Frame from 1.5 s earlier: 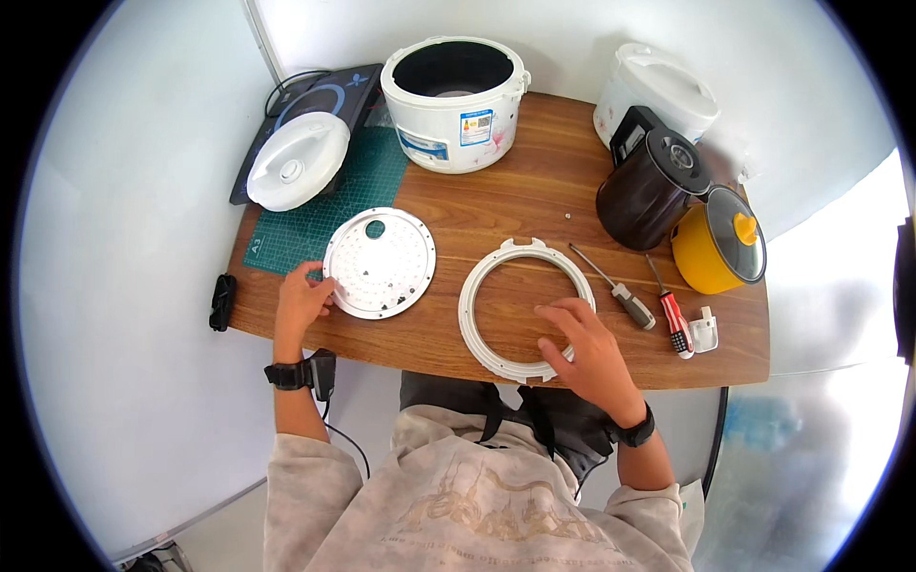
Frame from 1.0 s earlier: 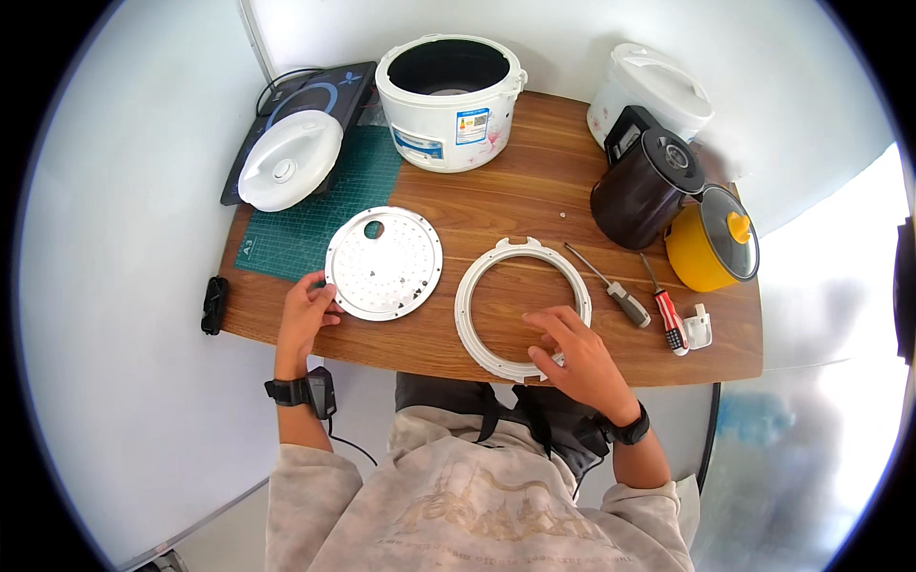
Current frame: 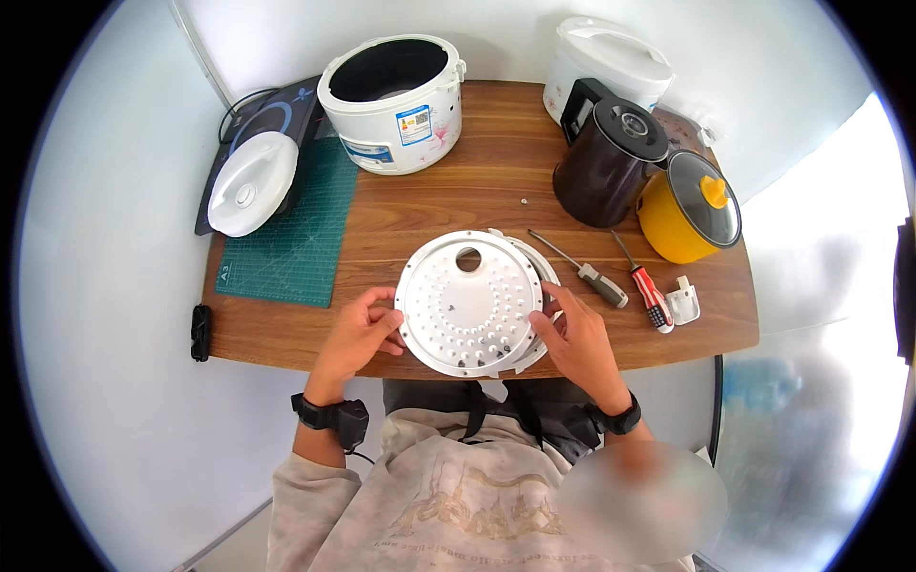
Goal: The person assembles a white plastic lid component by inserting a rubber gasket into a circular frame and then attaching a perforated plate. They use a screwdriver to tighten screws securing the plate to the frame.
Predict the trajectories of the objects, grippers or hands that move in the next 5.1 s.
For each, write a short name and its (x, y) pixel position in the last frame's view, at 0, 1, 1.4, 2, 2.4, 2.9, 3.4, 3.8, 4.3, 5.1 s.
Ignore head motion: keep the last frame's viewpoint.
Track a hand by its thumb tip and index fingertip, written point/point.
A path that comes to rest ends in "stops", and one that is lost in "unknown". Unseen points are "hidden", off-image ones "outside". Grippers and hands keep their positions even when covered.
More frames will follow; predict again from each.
round perforated metal plate: (469, 303) (492, 301) (492, 297) (490, 298) (490, 297) (493, 292) (493, 292) (493, 289) (495, 282) (487, 264)
left hand: (400, 313)/(402, 296) (435, 316)/(426, 281) (431, 310)/(424, 280) (427, 312)/(425, 270) (436, 314)/(427, 268) (445, 315)/(430, 270) (448, 316)/(433, 272) (447, 315)/(440, 284) (439, 298)/(425, 266) (430, 269)/(417, 241)
right hand: (532, 317)/(543, 287) (550, 314)/(557, 285) (549, 305)/(559, 276) (544, 308)/(552, 274) (545, 306)/(552, 273) (542, 317)/(556, 270) (543, 312)/(555, 270) (542, 311)/(555, 269) (546, 312)/(560, 269) (547, 286)/(556, 245)

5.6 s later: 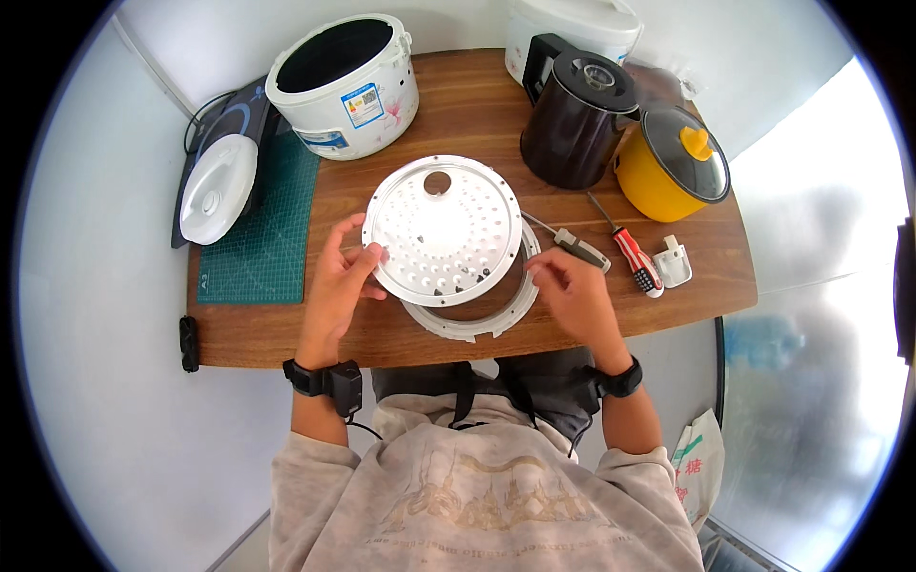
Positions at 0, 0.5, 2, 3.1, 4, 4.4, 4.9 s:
round perforated metal plate: (442, 230) (434, 233) (435, 236) (436, 236) (380, 235) (348, 247) (344, 244)
left hand: (377, 245)/(365, 219) (372, 247)/(358, 220) (373, 247)/(359, 220) (372, 247)/(360, 218) (327, 257)/(315, 235) (305, 273)/(294, 254) (304, 269)/(291, 253)
right hand: (532, 272)/(530, 263) (478, 331)/(471, 319) (467, 327)/(461, 313) (495, 328)/(497, 314) (503, 311)/(501, 308) (502, 308)/(503, 307) (518, 301)/(513, 296)

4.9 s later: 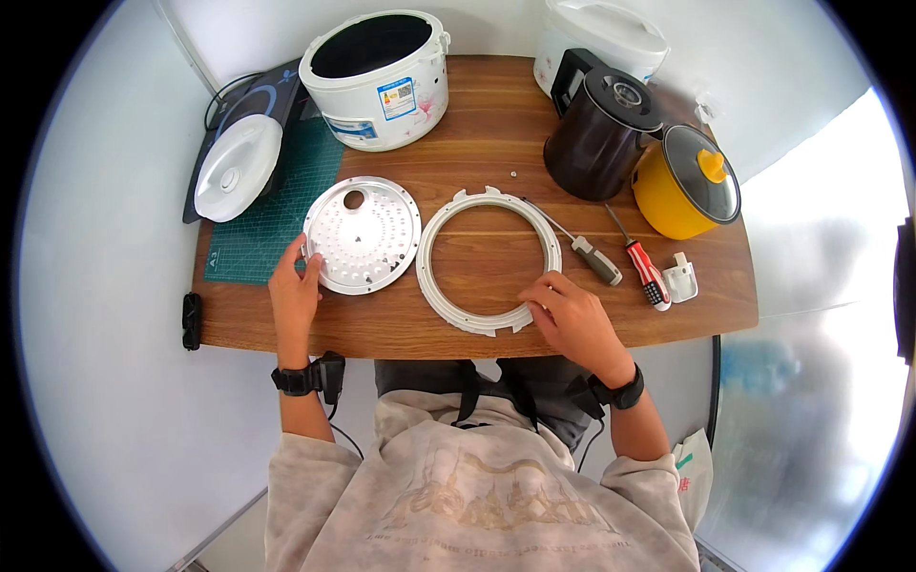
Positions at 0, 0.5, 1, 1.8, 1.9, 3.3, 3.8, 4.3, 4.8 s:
left hand: (317, 257)/(305, 239) (323, 258)/(313, 243) (488, 321)/(490, 312) (465, 311)/(474, 303) (469, 312)/(474, 304) (484, 306)/(485, 304) (482, 300)/(482, 299) (481, 304)/(480, 300) (481, 309)/(485, 307)
right hand: (532, 304)/(527, 299) (542, 299)/(537, 295) (521, 309)/(519, 307) (544, 289)/(530, 282) (537, 287)/(527, 283) (524, 293)/(520, 291) (514, 295)/(507, 289) (511, 297)/(506, 291) (527, 293)/(522, 290)

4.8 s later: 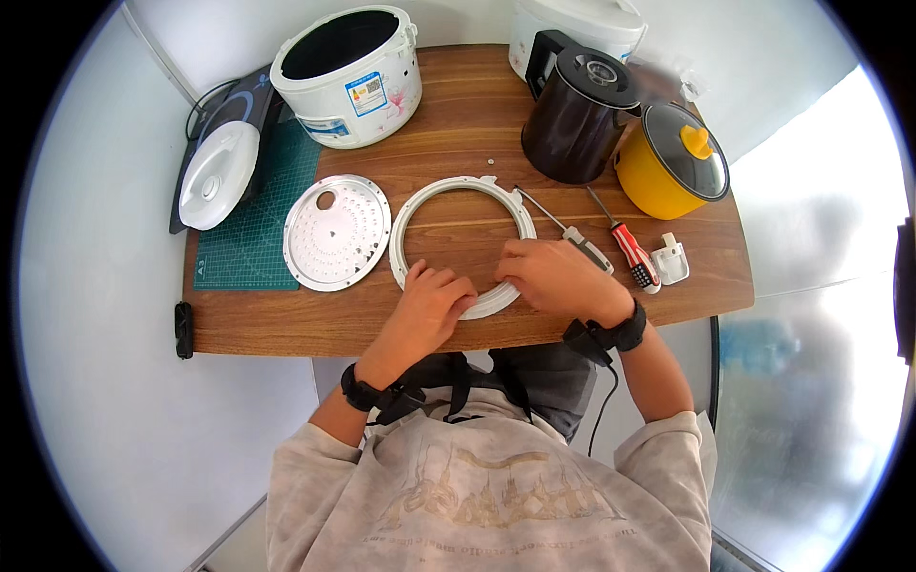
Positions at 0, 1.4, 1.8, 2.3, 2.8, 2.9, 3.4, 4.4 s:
left hand: (466, 299)/(469, 298) (489, 300)/(488, 296) (489, 304)/(494, 294) (471, 313)/(477, 301) (447, 312)/(449, 307) (449, 312)/(450, 307) (356, 264)/(358, 257) (296, 262)/(291, 245)
right hand: (511, 281)/(506, 278) (524, 267)/(522, 268) (527, 267)/(525, 268) (525, 272)/(527, 270) (525, 282)/(528, 280) (524, 282)/(528, 279) (519, 273)/(519, 265) (388, 204)/(391, 195)

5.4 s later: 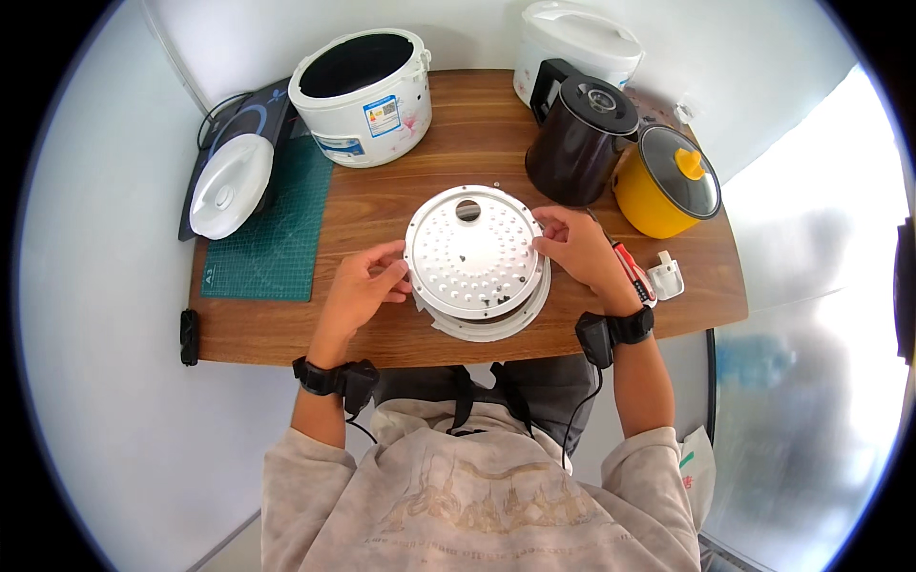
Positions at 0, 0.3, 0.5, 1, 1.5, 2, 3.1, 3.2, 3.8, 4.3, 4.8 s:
round perforated metal plate: (474, 252) (481, 263) (480, 266) (480, 268) (479, 266) (478, 270) (475, 274) (476, 273) (476, 273) (477, 275) (484, 286)
left hand: (402, 264)/(405, 246) (409, 270)/(416, 255) (409, 274)/(415, 262) (409, 279)/(416, 264) (406, 272)/(413, 259) (404, 271)/(412, 256) (414, 286)/(407, 270) (415, 286)/(409, 264) (416, 288)/(411, 257) (415, 291)/(409, 264) (434, 316)/(417, 296)
right hand: (533, 245)/(534, 218) (541, 258)/(542, 231) (539, 261)/(541, 232) (539, 264)/(541, 232) (541, 272)/(544, 239) (539, 281)/(543, 251) (533, 270)/(534, 242) (534, 270)/(534, 242) (534, 271)/(536, 241) (534, 269)/(536, 244) (542, 265)/(546, 248)

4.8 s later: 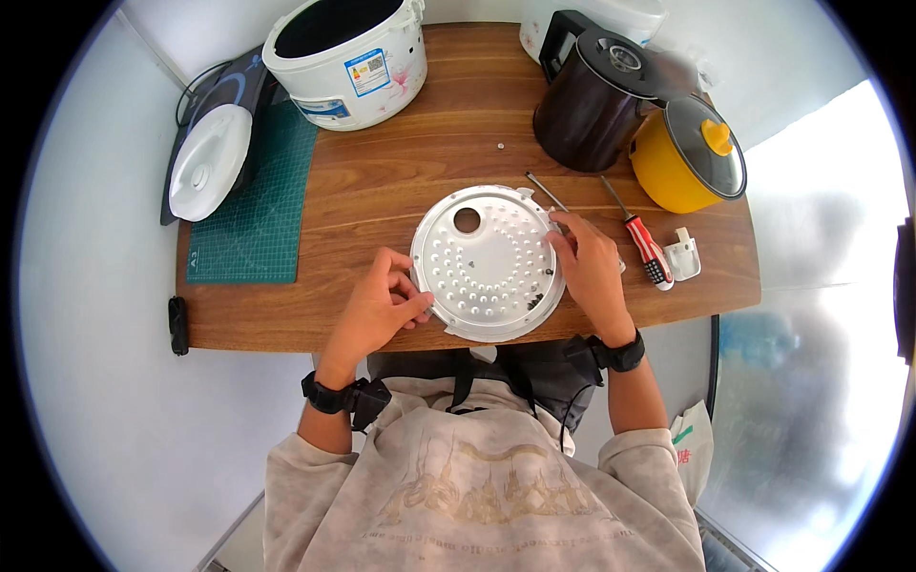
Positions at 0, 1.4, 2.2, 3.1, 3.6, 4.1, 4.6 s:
left hand: (430, 294)/(411, 272) (405, 251)/(419, 230) (415, 269)/(416, 241) (423, 287)/(412, 269) (423, 291)/(414, 277) (429, 302)/(416, 289) (432, 308)/(418, 298)
right hand: (550, 238)/(555, 218) (559, 289)/(563, 250) (560, 281)/(562, 246) (561, 265)/(563, 228) (565, 259)/(565, 225) (564, 243)/(561, 218) (554, 255)/(555, 226)

